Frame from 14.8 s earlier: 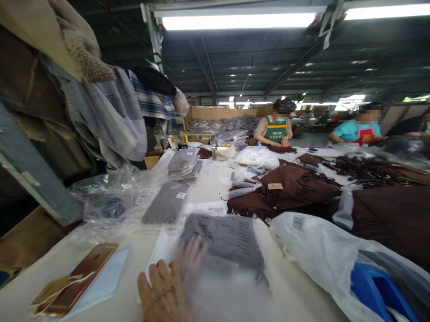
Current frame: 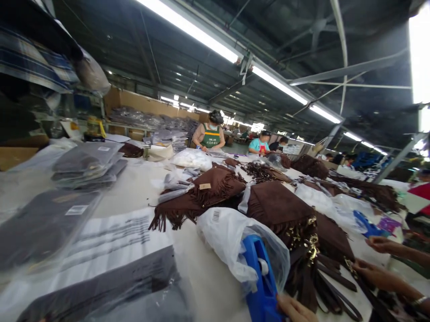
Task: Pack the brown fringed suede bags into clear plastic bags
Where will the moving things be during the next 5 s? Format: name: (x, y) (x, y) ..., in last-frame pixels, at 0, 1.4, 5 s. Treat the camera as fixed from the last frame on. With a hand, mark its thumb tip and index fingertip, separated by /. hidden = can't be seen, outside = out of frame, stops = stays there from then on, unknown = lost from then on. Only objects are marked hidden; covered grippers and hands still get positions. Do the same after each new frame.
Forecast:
brown fringed suede bag: hidden (134, 306) (34, 218)
clear plastic bag: hidden (133, 311) (36, 220)

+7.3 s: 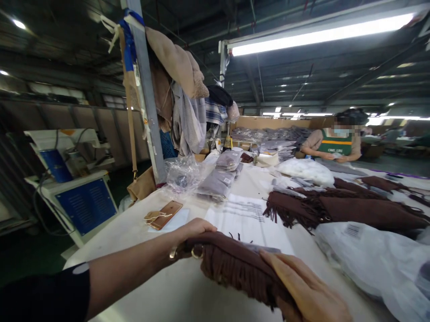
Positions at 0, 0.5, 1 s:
brown fringed suede bag: (236, 267) (290, 282) (302, 260)
left hand: (220, 226)/(216, 237) (241, 289)/(239, 270) (257, 236)/(248, 230)

